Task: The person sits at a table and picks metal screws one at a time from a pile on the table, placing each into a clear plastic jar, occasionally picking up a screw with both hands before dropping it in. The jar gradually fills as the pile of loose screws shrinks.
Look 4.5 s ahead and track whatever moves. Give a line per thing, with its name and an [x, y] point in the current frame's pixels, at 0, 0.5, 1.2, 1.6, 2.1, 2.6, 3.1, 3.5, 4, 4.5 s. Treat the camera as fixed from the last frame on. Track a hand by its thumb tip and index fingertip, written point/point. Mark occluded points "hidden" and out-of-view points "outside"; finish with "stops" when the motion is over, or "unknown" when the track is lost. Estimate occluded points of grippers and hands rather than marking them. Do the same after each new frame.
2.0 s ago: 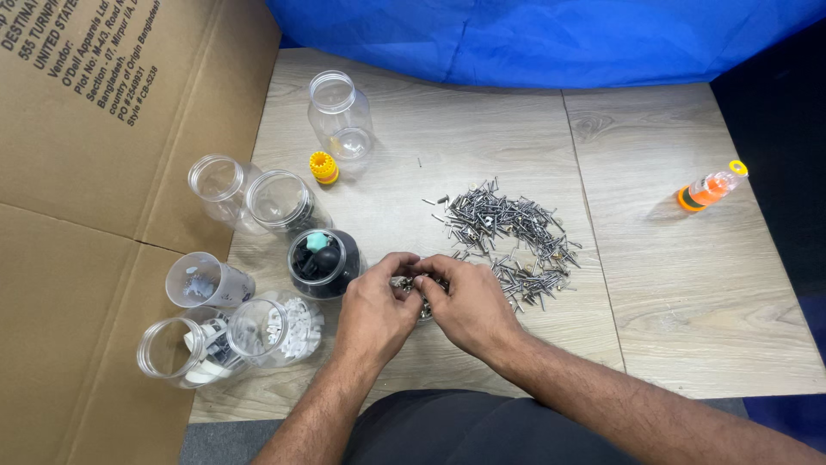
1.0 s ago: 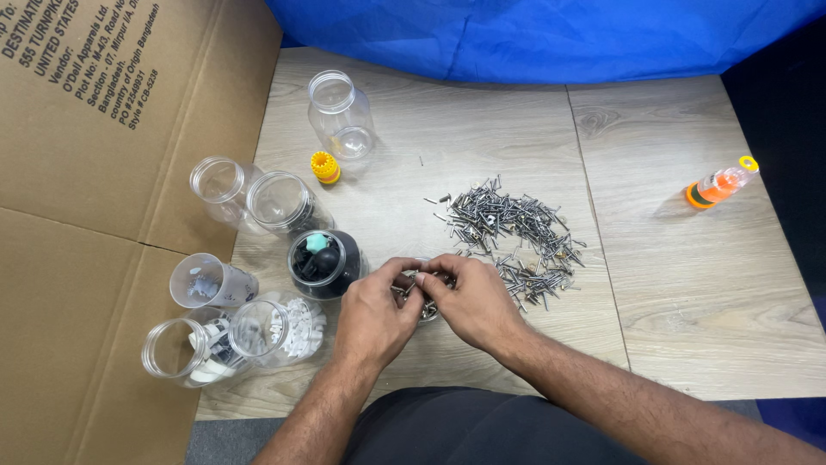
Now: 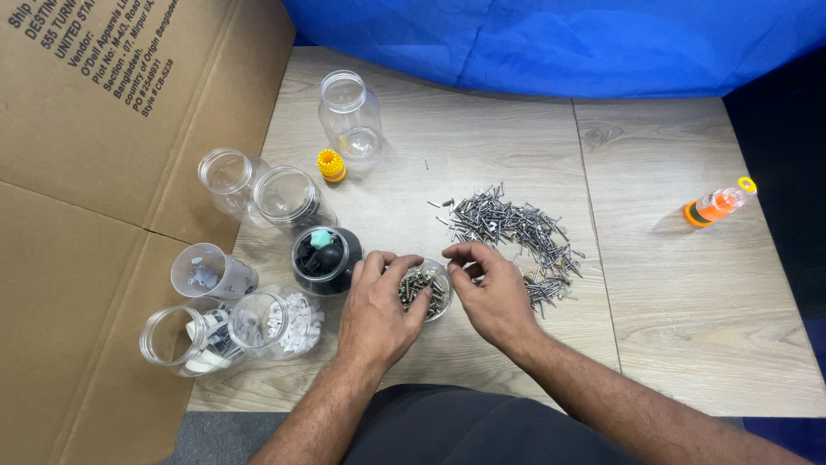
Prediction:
left hand: [427, 294]/[417, 264] [450, 321]/[430, 254] stops
right hand: [451, 267]/[445, 256] [483, 294]/[481, 278] [507, 341]/[506, 301] [518, 344]/[514, 321] [523, 338]/[522, 319] [528, 327]/[525, 322] [522, 321]/[524, 312] [497, 297]/[491, 294] [453, 291]/[447, 282] [467, 262]/[470, 249]

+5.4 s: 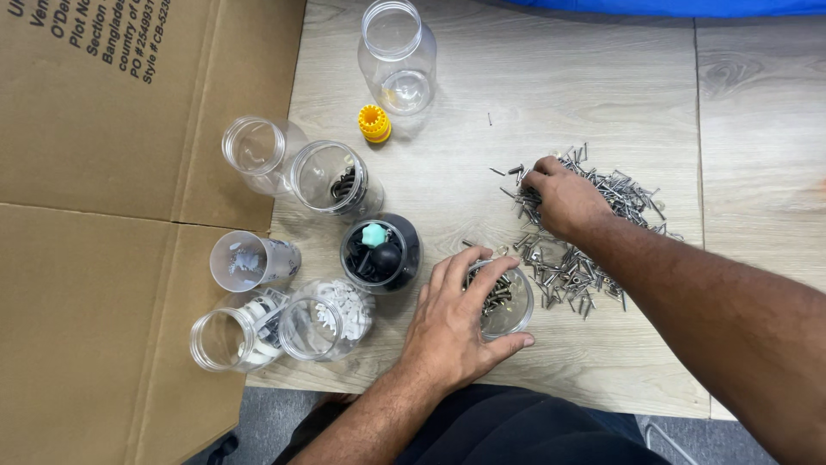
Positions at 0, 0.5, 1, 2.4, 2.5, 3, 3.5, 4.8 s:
metal screw: hidden hidden hidden hidden hidden [508, 259] [488, 284] hidden
left hand: [528, 350]/[514, 263] [530, 348]/[516, 263] [528, 347]/[514, 264] [525, 345]/[512, 265] [524, 347]/[509, 264] [506, 303]/[501, 254] [496, 306]/[496, 262] [488, 310]/[473, 278]
right hand: [556, 210]/[526, 182] [562, 218]/[546, 194] [555, 194]/[539, 180] [543, 212]/[547, 209] [540, 208]/[545, 207] [508, 271]/[505, 267] [498, 290]/[496, 285] [484, 307]/[477, 263]

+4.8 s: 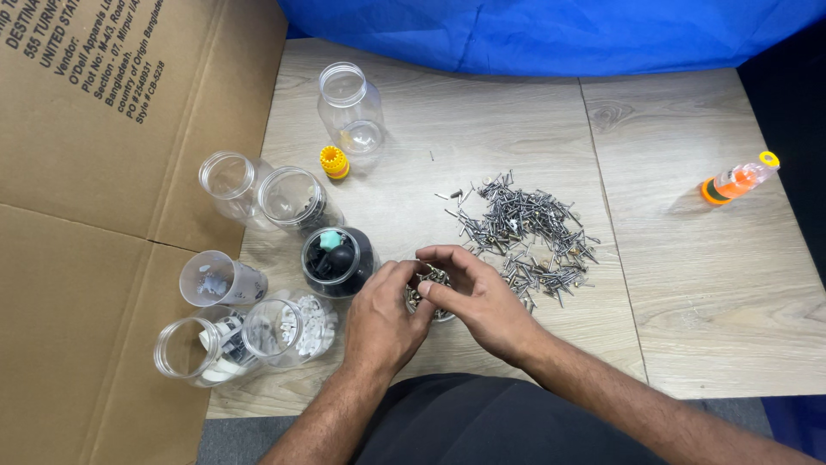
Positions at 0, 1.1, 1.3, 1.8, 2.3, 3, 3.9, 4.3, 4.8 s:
left hand: [435, 298]/[421, 271] [461, 319]/[433, 249] [462, 322]/[435, 250] [463, 320]/[435, 251] [463, 318]/[435, 249] [465, 319]/[437, 249] [470, 326]/[437, 252] [472, 275]/[451, 226] [465, 246]/[460, 245]
right hand: [427, 286]/[422, 256] [483, 360]/[471, 310] [492, 342]/[482, 290] [545, 271]/[546, 262] [512, 266]/[521, 262] [520, 256]/[538, 272] [548, 242]/[554, 240] [532, 243]/[538, 247] [476, 245]/[471, 252]

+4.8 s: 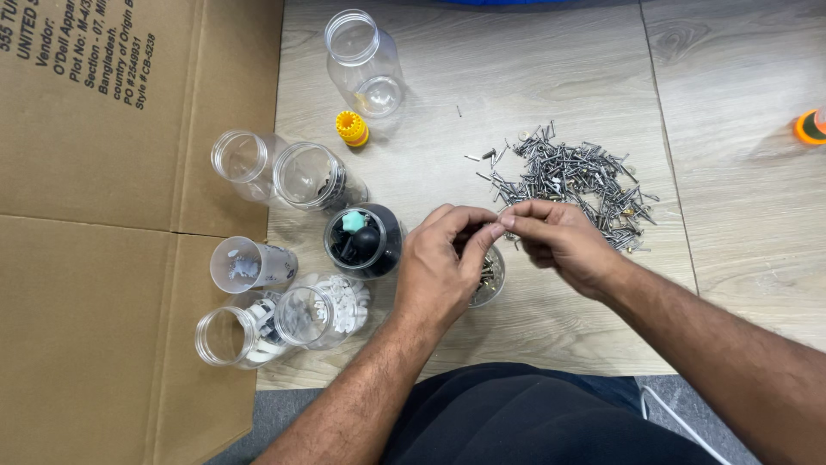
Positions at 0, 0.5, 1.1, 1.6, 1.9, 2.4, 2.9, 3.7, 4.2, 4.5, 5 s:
metal screw: hidden hidden hidden hidden hidden [550, 207] [487, 248] [485, 252] [477, 243] hidden hidden
left hand: [497, 230]/[491, 227] [498, 260]/[492, 258] [491, 256]/[489, 257] [495, 257]/[491, 258] [494, 262]/[491, 261] [490, 259]/[485, 249] [478, 259]/[472, 250] [474, 257]/[463, 256] [479, 253]/[482, 231] [487, 267]/[492, 250] [471, 259]/[467, 252]
right hand: [511, 218]/[505, 227] [540, 217]/[551, 207] [592, 204]/[584, 206] [569, 209]/[561, 215] [564, 225]/[564, 213] [555, 207]/[543, 206] [495, 254]/[481, 253] [493, 260]/[480, 259] [490, 260]/[476, 259] [493, 258]/[481, 260] [502, 254]/[486, 262]

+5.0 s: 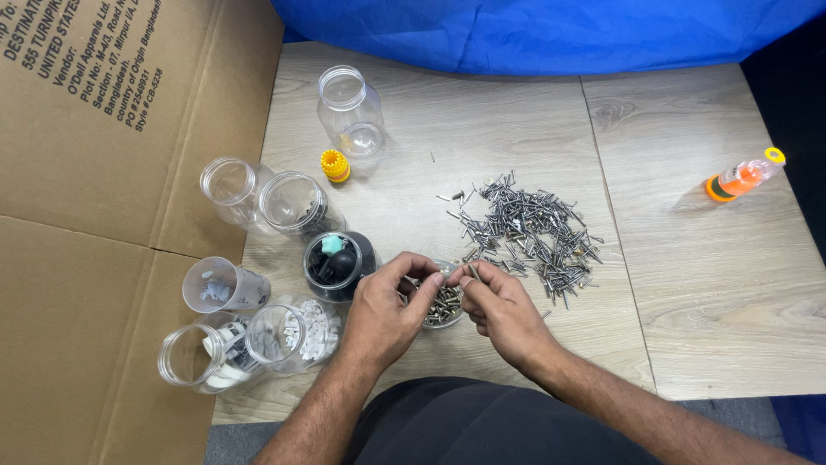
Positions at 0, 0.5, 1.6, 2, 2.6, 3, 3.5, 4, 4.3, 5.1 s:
long metal screw: [474, 273] [467, 271] [445, 286] [443, 285] [454, 277] hidden hidden hidden hidden hidden
left hand: [438, 279]/[435, 275] [440, 293]/[430, 282] [445, 293]/[444, 283] [438, 288]/[429, 307] [436, 298]/[414, 315] [456, 305]/[447, 253] [451, 306]/[453, 276] [447, 305]/[437, 274] [443, 304]/[435, 275] [434, 300]/[433, 270]
right hand: [465, 279]/[451, 287] [461, 280]/[440, 274] [456, 289]/[436, 280] [454, 287]/[441, 300] [474, 300]/[444, 277] [463, 283]/[445, 253] [452, 287]/[451, 249] [477, 287]/[454, 250] [467, 283]/[448, 255] [461, 285]/[451, 272]

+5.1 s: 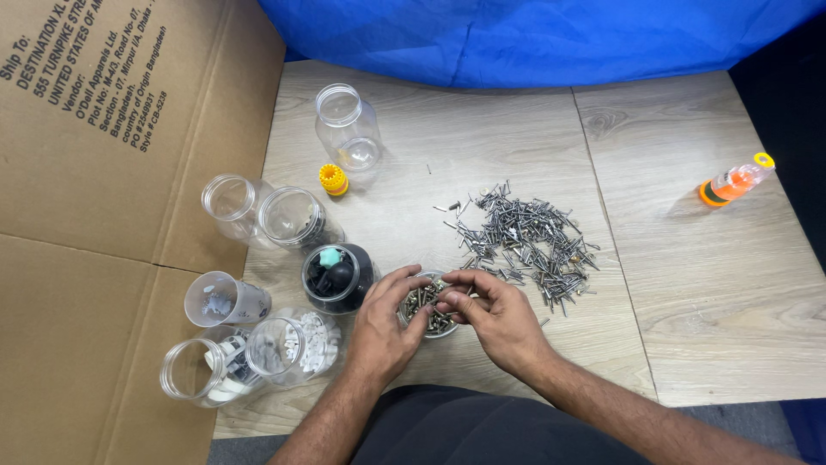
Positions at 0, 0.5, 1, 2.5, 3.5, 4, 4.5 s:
small clear plastic jar of screws: [429, 305] [429, 305] [429, 307] [426, 304] [438, 295] [445, 304] [439, 306]
left hand: [428, 310]/[427, 281] [434, 324]/[424, 270] [455, 331]/[429, 264] [450, 330]/[427, 263] [454, 305]/[435, 266] [452, 314]/[440, 278] [444, 302]/[435, 270]
right hand: [455, 295]/[445, 283] [448, 299]/[439, 287] [437, 308]/[429, 298] [563, 315]/[565, 299] [585, 297]/[584, 288] [552, 276]/[555, 268] [552, 268]/[555, 265]

